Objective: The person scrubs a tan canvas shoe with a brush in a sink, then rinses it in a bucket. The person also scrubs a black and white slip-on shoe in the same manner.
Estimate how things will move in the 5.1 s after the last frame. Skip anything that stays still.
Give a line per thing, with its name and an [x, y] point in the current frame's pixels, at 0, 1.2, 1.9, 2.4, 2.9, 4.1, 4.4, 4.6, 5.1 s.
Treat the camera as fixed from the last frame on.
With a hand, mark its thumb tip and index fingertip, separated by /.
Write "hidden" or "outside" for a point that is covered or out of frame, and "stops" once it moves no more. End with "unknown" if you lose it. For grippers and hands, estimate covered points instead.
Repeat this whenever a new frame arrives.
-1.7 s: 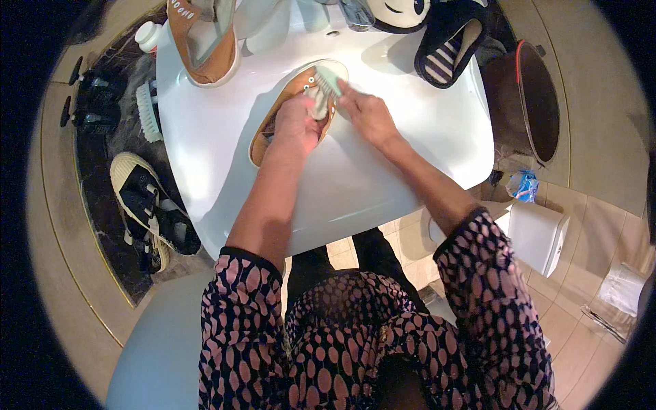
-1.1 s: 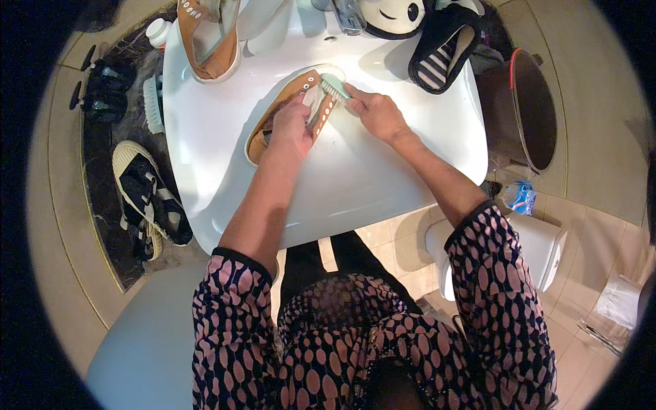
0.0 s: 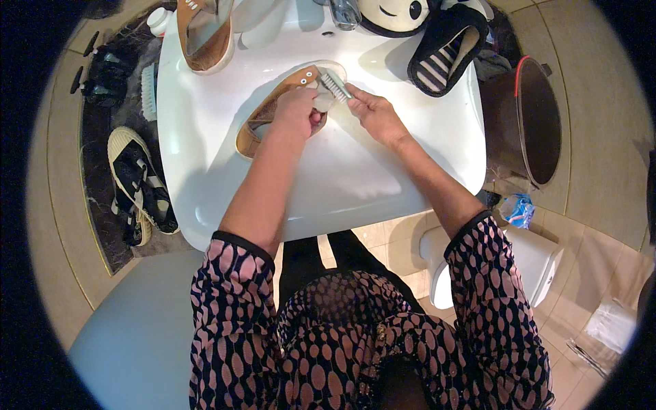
tan canvas shoe: [288, 104] [297, 111] [301, 109] [327, 121] [332, 119] [315, 106] [326, 113] [320, 126] [327, 119]
mint green scrub brush: [337, 86] [355, 98] [378, 69] [391, 67] [411, 54] [361, 124] [335, 149] [378, 119] [388, 60]
left hand: [316, 89]/[319, 90] [328, 120]/[331, 91] [338, 111]/[332, 83] [360, 109]/[360, 94] [354, 81]/[353, 77] [354, 50]/[334, 48] [361, 65]/[343, 62] [360, 86]/[353, 81] [349, 94]/[350, 81]
right hand: [349, 99]/[349, 85] [363, 116]/[363, 97] [380, 99]/[377, 97] [387, 96]/[387, 107] [400, 77]/[400, 93] [373, 148]/[375, 127] [358, 172]/[349, 133] [388, 146]/[392, 120] [383, 89]/[392, 84]

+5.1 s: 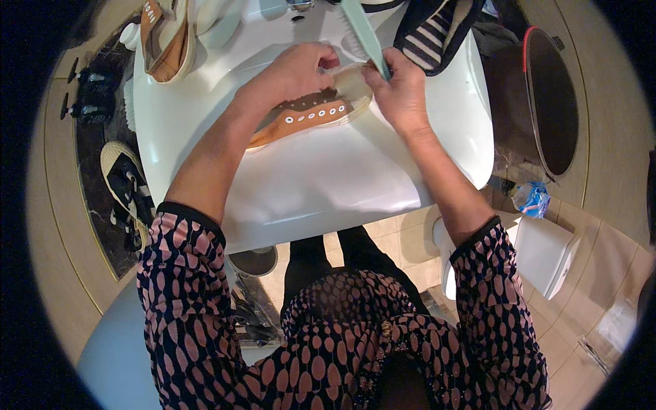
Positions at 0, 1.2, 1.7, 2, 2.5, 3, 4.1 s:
tan canvas shoe: [306, 112] [302, 114] [298, 110] [299, 112] [303, 111] [291, 118] [286, 120]
mint green scrub brush: [367, 39] [365, 66] [347, 76] [334, 84] [358, 71] [339, 67] [358, 67]
left hand: [329, 81]/[330, 67] [326, 68]/[317, 70] [326, 79]/[316, 75] [323, 94]/[313, 78] [324, 97]/[313, 82] [308, 104]/[295, 83] [289, 108]/[277, 94]
right hand: [365, 72]/[374, 65] [369, 87]/[378, 65] [362, 90]/[360, 71] [355, 94]/[352, 74] [373, 85]/[372, 64] [366, 100]/[352, 62] [366, 86]/[359, 64]

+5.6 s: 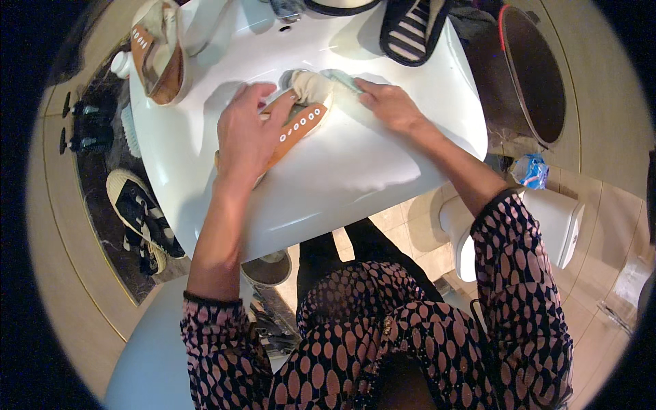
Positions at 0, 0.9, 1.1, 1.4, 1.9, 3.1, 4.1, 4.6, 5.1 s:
tan canvas shoe: [279, 124] [272, 136] [269, 136] [271, 133] [268, 133] [270, 127] [267, 131] stops
mint green scrub brush: [346, 81] [309, 131] [313, 136] [328, 91] [319, 94] [297, 104] [309, 82] [314, 80] [292, 106]
left hand: [286, 108]/[270, 92] [282, 79]/[264, 92] [283, 81]/[275, 91] [275, 87]/[278, 84] [263, 91]/[257, 91] [268, 99]/[276, 99] [263, 110]/[269, 109] [277, 99]/[280, 99] [269, 108]/[270, 107]
right hand: [359, 93]/[354, 77] [329, 144]/[312, 123] [338, 144]/[319, 123] [349, 104]/[339, 87] [338, 110]/[329, 89] [316, 122]/[308, 100] [320, 101]/[316, 80] [327, 92]/[323, 73] [313, 120]/[305, 98]

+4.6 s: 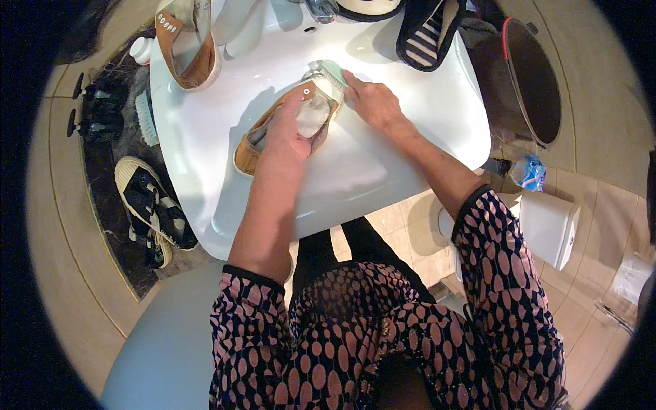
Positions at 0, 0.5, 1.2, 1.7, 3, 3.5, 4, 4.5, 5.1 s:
tan canvas shoe: [288, 121] [285, 120] [284, 121] [287, 120] [282, 122] [268, 123] [263, 121] [277, 125] [275, 126]
mint green scrub brush: [336, 78] [316, 100] [309, 103] [329, 76] [317, 91] [307, 72] [303, 101] [321, 94] [300, 97]
left hand: [301, 93]/[302, 93] [293, 100]/[292, 100] [286, 104]/[288, 95] [290, 101]/[294, 89] [281, 103]/[287, 93] [270, 103]/[274, 92] [280, 95]/[277, 92] [284, 101]/[284, 97] [284, 103]/[283, 99]
right hand: [348, 90]/[345, 72] [335, 115]/[329, 94] [328, 119]/[321, 95] [340, 91]/[334, 68] [330, 108]/[326, 83] [323, 86]/[320, 66] [316, 111]/[312, 95] [328, 107]/[324, 88] [320, 103]/[316, 86]

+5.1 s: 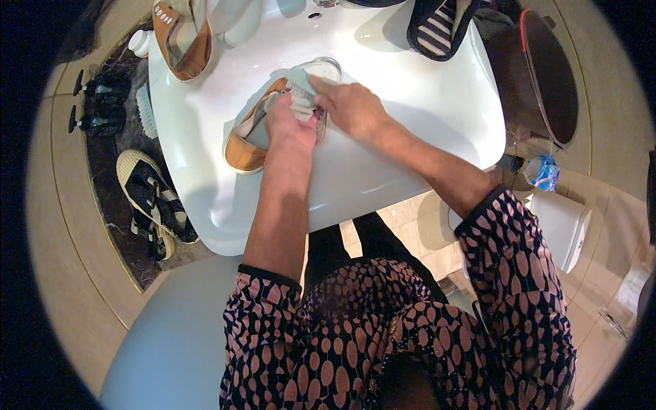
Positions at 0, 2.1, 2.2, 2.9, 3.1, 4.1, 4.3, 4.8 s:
tan canvas shoe: [279, 115] [285, 104] [278, 108] [291, 102] [288, 101] [291, 101] stops
mint green scrub brush: [305, 84] [314, 66] [303, 70] [284, 96] [342, 53] [321, 71] [336, 65] [310, 83]
left hand: [289, 90]/[288, 87] [235, 99]/[265, 94] [234, 98]/[264, 92] [284, 106]/[286, 102] [287, 102]/[288, 95] [284, 99]/[284, 95] [285, 102]/[284, 96] [293, 102]/[289, 96]
right hand: [326, 91]/[322, 73] [323, 80]/[314, 61] [320, 82]/[311, 63] [313, 97]/[306, 83] [353, 62]/[348, 48] [341, 93]/[330, 79] [344, 75]/[340, 62] [323, 95]/[314, 78]

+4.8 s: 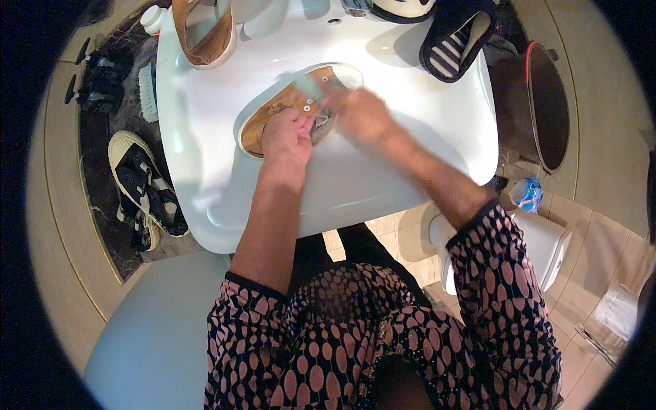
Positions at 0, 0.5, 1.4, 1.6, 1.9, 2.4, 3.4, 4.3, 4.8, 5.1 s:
tan canvas shoe: [296, 108] [300, 110] [293, 108] [294, 107] [301, 100] [300, 104] [302, 102] [314, 105] [329, 108] [327, 104]
mint green scrub brush: [315, 91] [329, 90] [318, 87] [305, 95] [270, 111] [348, 67] [335, 68] [320, 84] [351, 72] [352, 77]
left hand: [295, 108]/[291, 102] [303, 110]/[301, 104] [237, 113]/[282, 103] [231, 109]/[283, 100] [234, 108]/[284, 94] [236, 105]/[290, 91] [247, 89]/[288, 82] [306, 95]/[312, 91] [323, 99]/[326, 98] [318, 96]/[320, 93]
right hand: [326, 105]/[319, 87] [341, 102]/[334, 87] [328, 101]/[317, 87] [323, 102]/[316, 90] [294, 118]/[287, 99] [356, 72]/[355, 60] [348, 80]/[341, 64] [340, 100]/[335, 78] [362, 84]/[359, 62] [367, 92]/[362, 73]

